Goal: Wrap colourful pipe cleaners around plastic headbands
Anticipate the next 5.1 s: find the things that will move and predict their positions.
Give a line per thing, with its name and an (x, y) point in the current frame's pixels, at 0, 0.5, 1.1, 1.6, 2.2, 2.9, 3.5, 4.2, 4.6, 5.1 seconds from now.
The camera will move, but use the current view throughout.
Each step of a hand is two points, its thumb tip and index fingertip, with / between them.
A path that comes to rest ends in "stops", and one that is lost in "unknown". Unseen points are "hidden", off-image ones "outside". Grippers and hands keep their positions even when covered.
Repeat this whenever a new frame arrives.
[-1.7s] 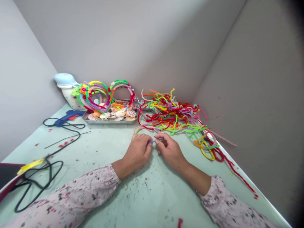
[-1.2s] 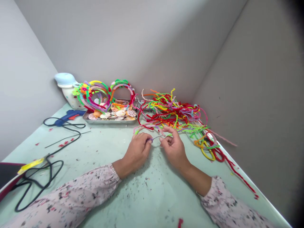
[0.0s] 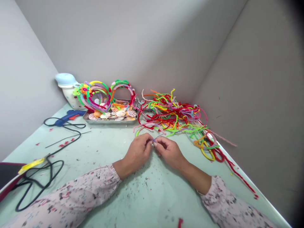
right hand: (155, 143)/(154, 146) (155, 142)/(154, 146) (155, 141)/(154, 143) (155, 141)/(154, 142) (155, 143)/(157, 143) (156, 142)/(156, 142) (156, 143)/(157, 144) (156, 142)/(157, 140) (157, 143)/(156, 142) (156, 143)/(156, 142)

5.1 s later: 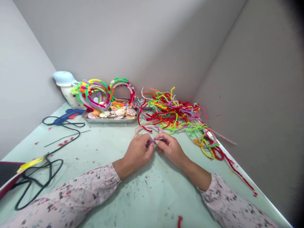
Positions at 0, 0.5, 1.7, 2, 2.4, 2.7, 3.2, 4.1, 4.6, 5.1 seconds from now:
pipe-cleaner-wrapped headband: (147, 130) (148, 130) (147, 130) (147, 129) (147, 130) (147, 130) (147, 127) (145, 124) stops
scissors with red and yellow handles: (208, 146) (208, 146) (208, 146) (208, 146) (208, 146) (208, 146) (208, 146) (205, 142) (214, 146) (206, 139)
left hand: (152, 144)/(152, 146) (153, 145)/(152, 147) (152, 142)/(154, 137) (152, 141)/(155, 139) (152, 141)/(155, 139) (152, 142)/(153, 136) (149, 137)/(150, 136) (147, 132)/(148, 131) (144, 131)/(146, 130) (147, 132)/(149, 131)
right hand: (156, 141)/(155, 141) (157, 143)/(156, 143) (157, 140)/(156, 138) (156, 140)/(156, 138) (156, 140)/(156, 139) (156, 139)/(156, 139) (164, 134)/(161, 132) (211, 148)/(210, 144) (216, 143)/(211, 142) unknown

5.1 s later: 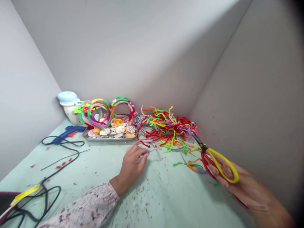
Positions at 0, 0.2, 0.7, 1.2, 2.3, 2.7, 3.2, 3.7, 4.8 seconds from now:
scissors with red and yellow handles: (204, 164) (200, 162) (175, 175) (162, 174) (162, 175) (161, 174) stops
left hand: (147, 154)/(149, 152) (148, 154)/(150, 152) (149, 157)/(150, 156) (145, 152)/(142, 148) (142, 155)/(140, 149) stops

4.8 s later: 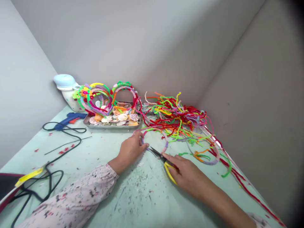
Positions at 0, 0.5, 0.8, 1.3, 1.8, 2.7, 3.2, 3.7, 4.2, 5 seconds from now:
scissors with red and yellow handles: (166, 162) (166, 162) (166, 162) (165, 162) (165, 162) (165, 163) (165, 163) (170, 160) (209, 142) (207, 144)
right hand: (171, 167)/(162, 153) (171, 168)/(162, 153) (171, 168)/(162, 153) (171, 169)/(161, 154) (172, 168)/(163, 153) (171, 169)/(162, 154) (171, 169)/(162, 154) (176, 165)/(167, 150) (211, 148)/(210, 139) (211, 149)/(210, 138)

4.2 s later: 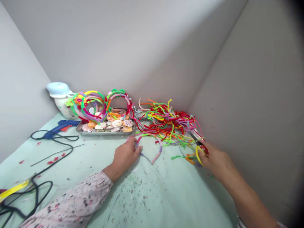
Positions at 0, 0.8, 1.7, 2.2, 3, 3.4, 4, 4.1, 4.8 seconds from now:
scissors with red and yellow handles: (199, 145) (197, 147) (180, 161) (181, 159) (186, 161) stops
left hand: (140, 147)/(137, 143) (141, 148)/(138, 149) (142, 148)/(137, 151) (138, 148)/(138, 148) (145, 151)/(149, 148) (148, 154)/(150, 155) (149, 154)/(151, 155) (149, 154)/(152, 152) (150, 155)/(154, 154)
right hand: (200, 150)/(199, 142) (200, 151)/(199, 141) (184, 166)/(178, 156) (184, 162)/(180, 154) (156, 157)/(153, 158) (157, 158)/(154, 157) (158, 156)/(155, 156) (159, 155)/(156, 155) (160, 155)/(157, 155)

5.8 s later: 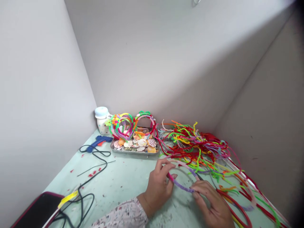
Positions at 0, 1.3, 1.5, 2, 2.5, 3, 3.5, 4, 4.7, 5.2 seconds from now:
pipe-cleaner-wrapped headband: (181, 175) (186, 184) (186, 184) (186, 185) (184, 183) (181, 182) (181, 182) (180, 180) stops
left hand: (173, 177)/(177, 168) (173, 174)/(176, 173) (173, 175)/(176, 174) (174, 176)/(175, 172) (172, 171)/(174, 172) (170, 167)/(171, 170) (166, 164)/(169, 164) (166, 163)/(167, 164) (165, 162)/(165, 170) (166, 163)/(165, 170)
right hand: (195, 194)/(191, 194) (202, 183)/(198, 178) (201, 183)/(198, 178) (203, 183)/(199, 177) (202, 184)/(198, 181) (197, 183)/(193, 180) (199, 183)/(194, 179) (201, 184)/(194, 178) (249, 178)/(243, 172) (263, 189)/(253, 184)

